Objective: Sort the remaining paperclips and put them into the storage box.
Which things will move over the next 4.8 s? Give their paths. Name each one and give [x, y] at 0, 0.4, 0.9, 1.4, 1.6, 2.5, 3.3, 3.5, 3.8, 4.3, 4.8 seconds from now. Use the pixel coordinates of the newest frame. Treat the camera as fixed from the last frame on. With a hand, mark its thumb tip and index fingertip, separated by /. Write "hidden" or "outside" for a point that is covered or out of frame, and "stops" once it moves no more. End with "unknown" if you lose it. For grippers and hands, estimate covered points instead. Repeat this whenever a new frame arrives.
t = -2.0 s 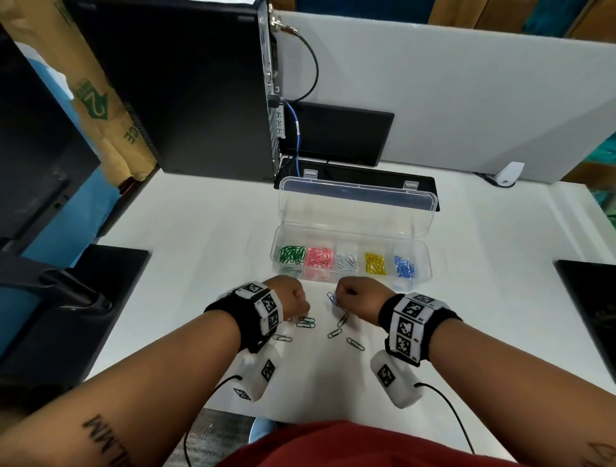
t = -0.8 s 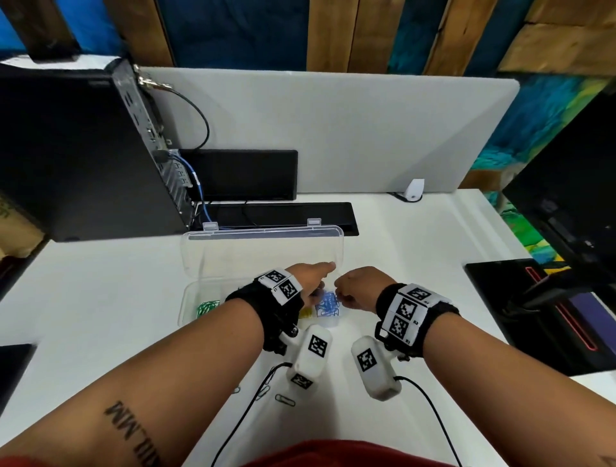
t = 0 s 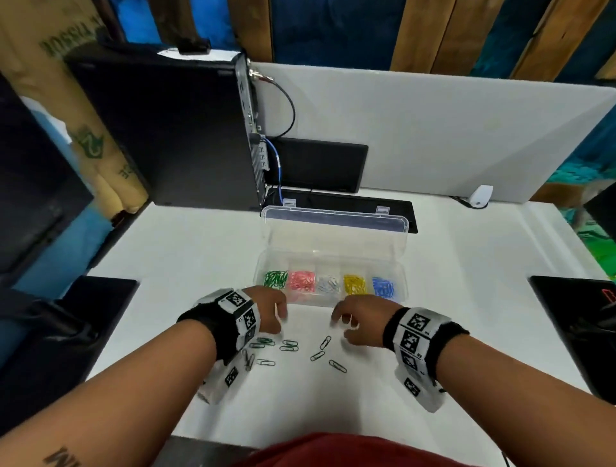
bunch of green paperclips: [289, 349] [289, 349] [283, 349] [294, 354] [296, 353] [291, 356] [291, 356] [287, 356] [278, 359] [280, 358] [277, 345]
small bunch of green paperclips: hidden hidden hidden hidden hidden hidden hidden hidden [293, 352] [291, 324] [278, 266]
left hand: [279, 328]/[285, 318] [256, 365]/[258, 333] [266, 368]/[273, 324] [277, 358]/[297, 338] [285, 355]/[298, 329] [285, 357]/[288, 343] [285, 350]/[284, 341] [277, 351]/[278, 345] [271, 374]/[287, 348] [270, 359]/[271, 356] [258, 347]/[255, 340]
right hand: [344, 328]/[331, 315] [338, 354]/[322, 329] [327, 372]/[318, 328] [317, 353]/[305, 338] [316, 344]/[302, 329] [304, 349]/[294, 349] [290, 364]/[283, 349] [292, 352]/[284, 351] [299, 349]/[292, 350] [307, 344]/[295, 343] [281, 267]/[274, 262]

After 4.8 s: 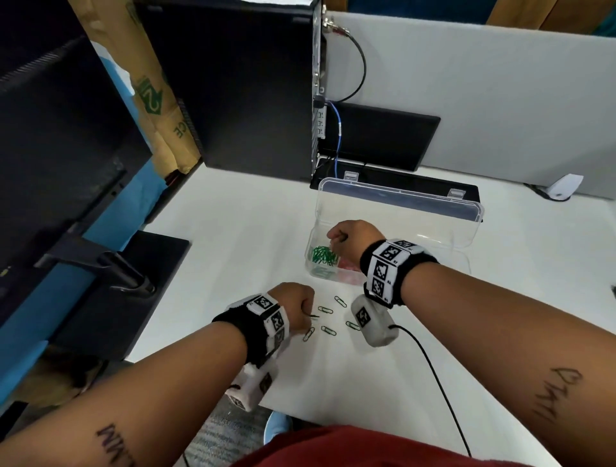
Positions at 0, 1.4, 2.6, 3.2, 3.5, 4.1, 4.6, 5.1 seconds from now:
bunch of green paperclips: [325, 323] [327, 331] [346, 325] [323, 255] [318, 244] [297, 267] [324, 241] [322, 261]
small bunch of green paperclips: [346, 314] [348, 323] [363, 340] [365, 309] [332, 340] [322, 340] [340, 323] [337, 268]
single green paperclip: hidden hidden hidden [328, 344] [328, 344] [321, 341] [339, 324] [336, 269]
left hand: [305, 321]/[304, 315] [319, 335]/[331, 317] [334, 326]/[328, 323] [321, 261]/[320, 263] [313, 249]/[311, 250] [291, 272]/[290, 275] [319, 240]/[319, 241] [312, 259]/[311, 232]
right hand: [336, 244]/[327, 238] [353, 322]/[344, 316] [366, 345]/[367, 338] [368, 314]/[371, 313] [339, 344]/[335, 341] [326, 345]/[333, 340] [346, 328]/[346, 325] [338, 275]/[344, 272]

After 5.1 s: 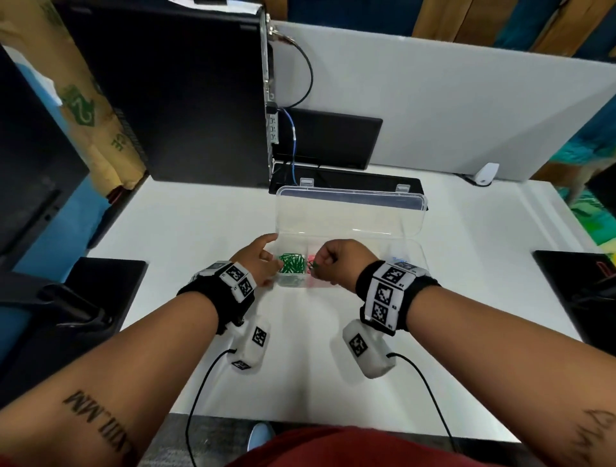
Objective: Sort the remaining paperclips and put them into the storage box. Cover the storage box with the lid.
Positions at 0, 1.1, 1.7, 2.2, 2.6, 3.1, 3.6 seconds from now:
clear plastic storage box with hinged lid: [348, 253] [343, 274] [356, 274] [354, 274] stops
left hand: [283, 262]/[278, 236] [298, 298]/[277, 248] [303, 294]/[276, 248] [312, 302]/[315, 254] [310, 281]/[317, 255] [309, 286]/[309, 268] [308, 282]/[309, 265]
right hand: [312, 274]/[319, 270] [365, 252]/[372, 203] [364, 295]/[357, 252] [370, 302]/[353, 267] [404, 280]/[387, 257] [405, 290]/[387, 254] [405, 289]/[385, 261]

